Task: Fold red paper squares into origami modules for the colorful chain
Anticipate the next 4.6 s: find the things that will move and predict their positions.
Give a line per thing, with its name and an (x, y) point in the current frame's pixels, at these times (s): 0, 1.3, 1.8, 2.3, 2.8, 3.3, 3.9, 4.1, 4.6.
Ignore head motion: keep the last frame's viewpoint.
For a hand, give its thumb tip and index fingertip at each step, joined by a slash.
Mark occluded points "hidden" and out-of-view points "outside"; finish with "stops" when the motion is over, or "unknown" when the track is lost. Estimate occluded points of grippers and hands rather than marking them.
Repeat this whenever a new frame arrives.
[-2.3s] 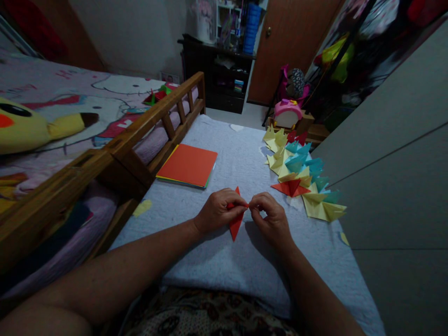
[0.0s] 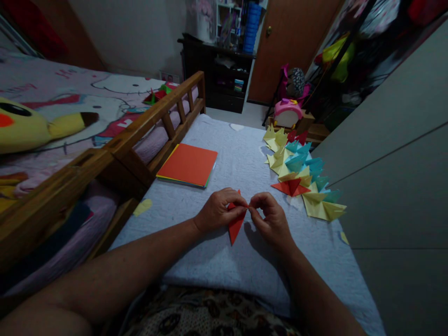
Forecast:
red folded origami module: (236, 223) (238, 223) (241, 222) (241, 211) (239, 222) (254, 207) (245, 215) (245, 216) (243, 217)
left hand: (245, 208)/(247, 209) (245, 212)/(243, 214) (246, 211)/(245, 211) (246, 203)/(245, 204) (245, 217)/(248, 213) (235, 185)/(241, 185) (243, 200)/(247, 196) (243, 199)/(245, 200) (241, 200)/(244, 203)
right hand: (251, 209)/(252, 206) (253, 208)/(253, 212) (255, 206)/(255, 212) (262, 203)/(258, 192) (251, 214)/(245, 210) (262, 203)/(261, 203) (253, 207)/(248, 209) (253, 208)/(248, 210) (248, 207)/(246, 210)

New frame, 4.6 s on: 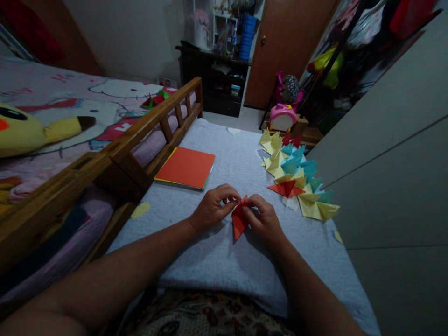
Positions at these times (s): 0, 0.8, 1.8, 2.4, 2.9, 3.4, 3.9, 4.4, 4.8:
red folded origami module: (239, 218) (240, 219) (241, 220) (241, 221) (243, 221) (242, 223) (243, 213) (243, 210) (284, 223)
left hand: (237, 202)/(240, 204) (236, 205)/(241, 206) (238, 205)/(239, 208) (238, 206)/(239, 209) (238, 207)/(241, 206) (242, 209)/(242, 212) (243, 208)/(244, 208) (242, 204)/(243, 204) (241, 201)/(241, 199)
right hand: (244, 208)/(243, 211) (245, 208)/(243, 212) (244, 207)/(241, 210) (244, 207)/(241, 211) (247, 205)/(245, 211) (245, 205)/(245, 209) (247, 207)/(248, 193) (248, 205)/(247, 208) (291, 221)/(288, 220)

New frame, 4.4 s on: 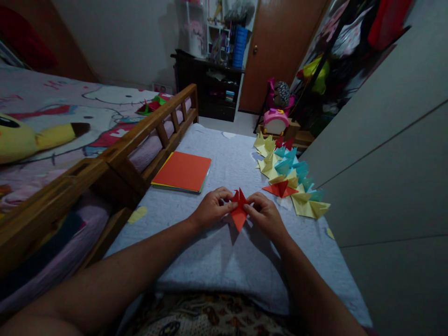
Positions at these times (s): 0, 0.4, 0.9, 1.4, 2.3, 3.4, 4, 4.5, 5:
red folded origami module: (239, 211) (277, 221) (310, 222) (334, 230) (322, 230) stops
left hand: (238, 205)/(239, 205) (237, 202)/(237, 200) (237, 205)/(238, 203) (238, 207)/(238, 204) (239, 209)/(239, 205) (186, 161)/(190, 161) (190, 162)/(196, 164) (210, 183)/(214, 185) (184, 180)/(191, 178)
right hand: (244, 206)/(243, 208) (285, 219)/(282, 218) (319, 223)/(315, 222) (341, 233)/(338, 234) (330, 230)/(333, 225) (208, 203)/(204, 190) (195, 194)/(194, 186) (202, 186)/(198, 189) (202, 187)/(196, 186)

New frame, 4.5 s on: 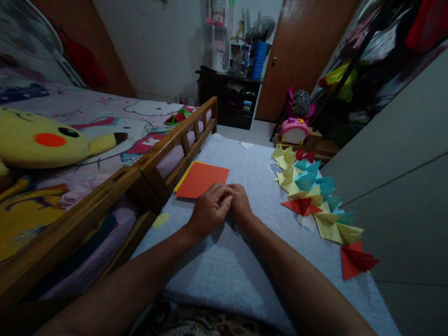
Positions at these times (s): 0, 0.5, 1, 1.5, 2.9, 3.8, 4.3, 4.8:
red paper square: (203, 180) (205, 179) (207, 180) (249, 232) (248, 220) stops
left hand: (230, 197)/(234, 199) (204, 190)/(210, 188) (213, 199)/(217, 190) (241, 241)/(246, 244) (234, 224)/(233, 226) (243, 242)/(253, 236) (244, 242)/(253, 235) (237, 221)/(235, 213)
right hand: (221, 196)/(216, 200) (221, 197)/(215, 196) (223, 193)/(219, 194) (265, 239)/(250, 230) (266, 226)/(263, 229) stops

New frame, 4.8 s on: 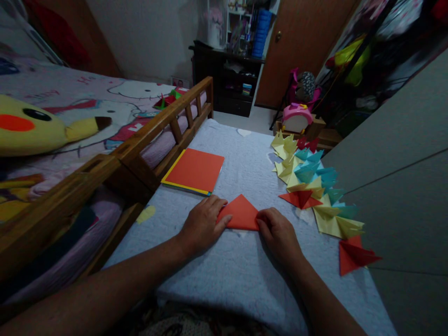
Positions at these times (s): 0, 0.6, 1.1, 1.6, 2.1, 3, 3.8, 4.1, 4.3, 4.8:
red paper square: (241, 214) (242, 216) (247, 218) (249, 223) (250, 228) (251, 230) (250, 229) (251, 229) (250, 229) (245, 219)
left hand: (229, 215)/(228, 206) (231, 213)/(229, 209) (241, 216)/(236, 215) (244, 217)/(236, 226) (243, 222)/(234, 231) (244, 222)/(233, 233) (245, 224)/(233, 233) (244, 223)/(232, 234) (242, 221)/(232, 225) (235, 210)/(227, 217)
right hand: (259, 220)/(256, 221) (260, 220)/(256, 217) (265, 216)/(260, 211) (262, 222)/(263, 228) (260, 229)/(258, 229) (258, 228)/(262, 233) (259, 228)/(262, 233) (258, 227)/(260, 232) (258, 227)/(260, 232) (270, 217)/(266, 211)

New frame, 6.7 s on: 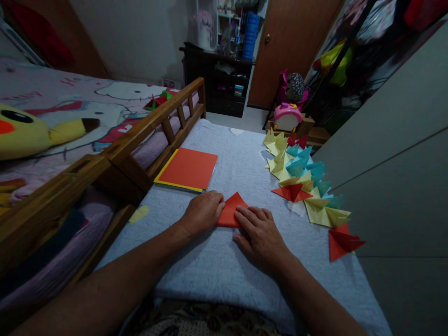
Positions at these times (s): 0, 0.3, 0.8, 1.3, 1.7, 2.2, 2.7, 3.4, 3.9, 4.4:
left hand: (223, 203)/(222, 208) (223, 203)/(221, 208) (222, 202)/(221, 207) (222, 202)/(221, 202) (227, 235)/(230, 228) (203, 239)/(207, 228) (198, 232)/(205, 222) (215, 242)/(223, 230) stops
right hand: (235, 235)/(232, 215) (235, 235)/(232, 215) (235, 235)/(231, 215) (232, 238)/(230, 215) (231, 238)/(229, 217) (229, 243)/(227, 221) (226, 253)/(221, 224) (239, 251)/(233, 226) (266, 252)/(260, 229) (274, 243)/(269, 236)

